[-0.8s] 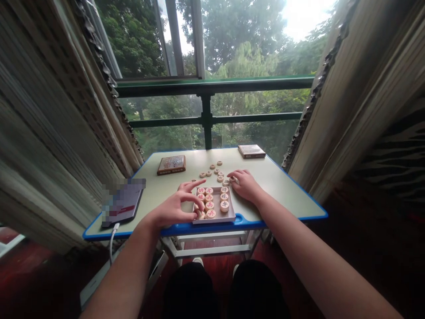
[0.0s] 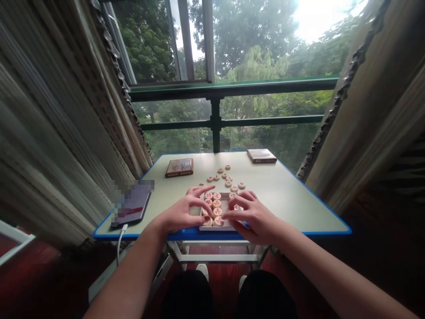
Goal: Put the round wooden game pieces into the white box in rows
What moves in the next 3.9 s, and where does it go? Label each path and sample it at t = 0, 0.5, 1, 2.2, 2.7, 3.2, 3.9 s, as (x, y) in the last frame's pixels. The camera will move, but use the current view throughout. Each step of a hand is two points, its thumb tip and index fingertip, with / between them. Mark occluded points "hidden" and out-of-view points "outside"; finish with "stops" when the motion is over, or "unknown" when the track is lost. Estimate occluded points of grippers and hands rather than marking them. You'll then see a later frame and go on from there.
left hand: (204, 219)/(211, 217) (203, 219)/(207, 219) (207, 218)/(212, 217) (195, 191)/(202, 191) stops
right hand: (233, 220)/(223, 220) (232, 222)/(219, 223) (231, 224)/(218, 225) (245, 188)/(243, 186) (236, 214)/(235, 206) (233, 227)/(232, 217) (235, 223)/(234, 215)

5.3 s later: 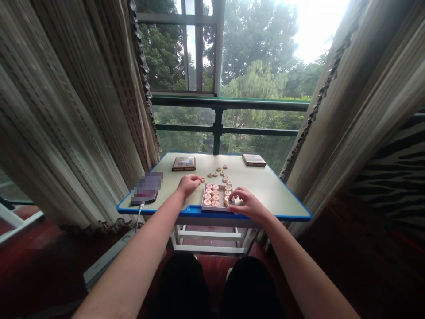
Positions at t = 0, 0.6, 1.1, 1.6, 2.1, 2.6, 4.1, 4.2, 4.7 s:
left hand: (199, 182)/(204, 182) (200, 181)/(204, 182) (200, 182)/(204, 183) (201, 183)/(204, 183) (206, 183)/(209, 184) (228, 196)/(225, 204) (215, 178)/(219, 182) (212, 173)/(217, 175) (210, 171)/(214, 167)
right hand: (228, 207)/(229, 201) (229, 205)/(226, 199) (228, 206)/(226, 201) (229, 204)/(225, 203) (229, 205)/(226, 206) (230, 206)/(227, 206) (235, 195)/(233, 200) (237, 193)/(234, 197) (227, 175)/(225, 173)

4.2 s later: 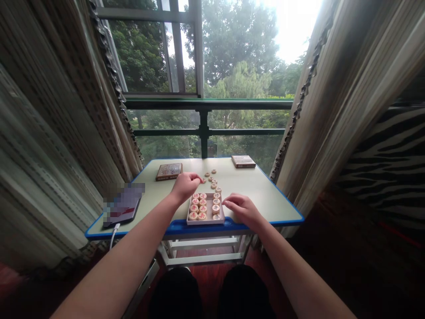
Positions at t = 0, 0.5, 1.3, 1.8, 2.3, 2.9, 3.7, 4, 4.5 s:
wooden piece with black horse character: hidden hidden (220, 185) (220, 185) (221, 182) (216, 212) stops
left hand: (198, 181)/(204, 183) (197, 178)/(202, 172) (205, 179)/(202, 178) (197, 176)/(200, 174) (201, 179)/(201, 176) (194, 181)/(195, 184) (190, 182)/(192, 186) (192, 182)/(194, 186) (192, 174)/(195, 174)
right hand: (225, 202)/(223, 206) (215, 181)/(213, 179) (223, 184)/(217, 183) (224, 185)/(218, 183) (220, 184)/(219, 182) (218, 218)/(217, 212) (218, 220)/(214, 213) (218, 219)/(215, 213) (216, 178)/(213, 172)

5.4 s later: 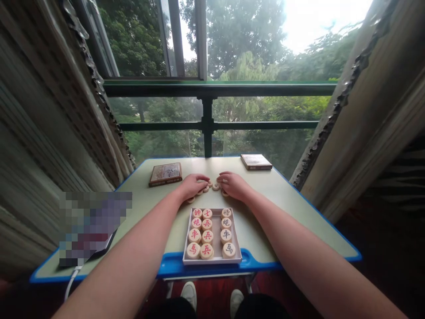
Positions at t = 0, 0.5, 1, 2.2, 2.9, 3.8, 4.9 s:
round wooden game piece: (190, 200) (190, 200) (190, 200) (190, 200) (190, 200) (209, 181) hidden
left hand: (209, 182)/(210, 181) (204, 178)/(203, 179) (207, 184)/(204, 181) (199, 189)/(190, 192) (201, 194)/(195, 189) (214, 187)/(211, 181) (205, 184)/(203, 180)
right hand: (221, 182)/(216, 181) (226, 182)/(220, 179) (230, 182)/(224, 180) (222, 185)/(217, 182) (218, 188)/(214, 185) (213, 179)/(211, 179) (229, 186)/(224, 183)

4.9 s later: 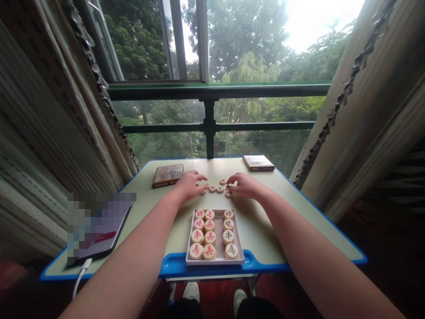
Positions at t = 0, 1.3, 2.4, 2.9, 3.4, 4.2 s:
left hand: (207, 185)/(206, 181) (203, 190)/(205, 187) (214, 193)/(216, 187) (193, 191)/(200, 185) (200, 193)/(203, 186) (197, 186)/(203, 179)
right hand: (231, 187)/(227, 184) (231, 192)/(230, 188) (221, 192)/(222, 190) (234, 193)/(228, 189) (230, 182)/(223, 178) (228, 183)/(222, 182)

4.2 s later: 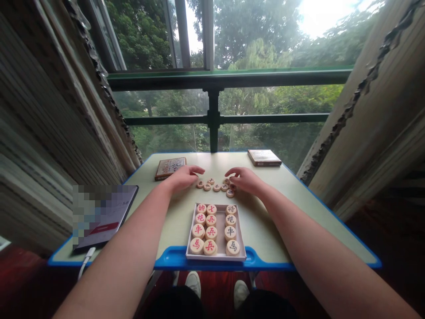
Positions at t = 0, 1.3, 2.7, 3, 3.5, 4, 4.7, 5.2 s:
brown printed box lid: (171, 167) (171, 167) (171, 167) (172, 166) (188, 165) stops
left hand: (200, 181)/(205, 174) (204, 183)/(207, 179) (201, 174)/(197, 167) (188, 169)/(182, 164) (198, 171)/(195, 163) (216, 187)/(216, 185) (199, 180)/(209, 178) (207, 188)/(214, 178)
right hand: (232, 179)/(225, 177) (233, 194)/(230, 187) (227, 186)/(222, 180) (228, 183)/(224, 181) (227, 185)/(221, 183) (226, 185)/(220, 184) (235, 188)/(232, 188) (238, 197)/(231, 194)

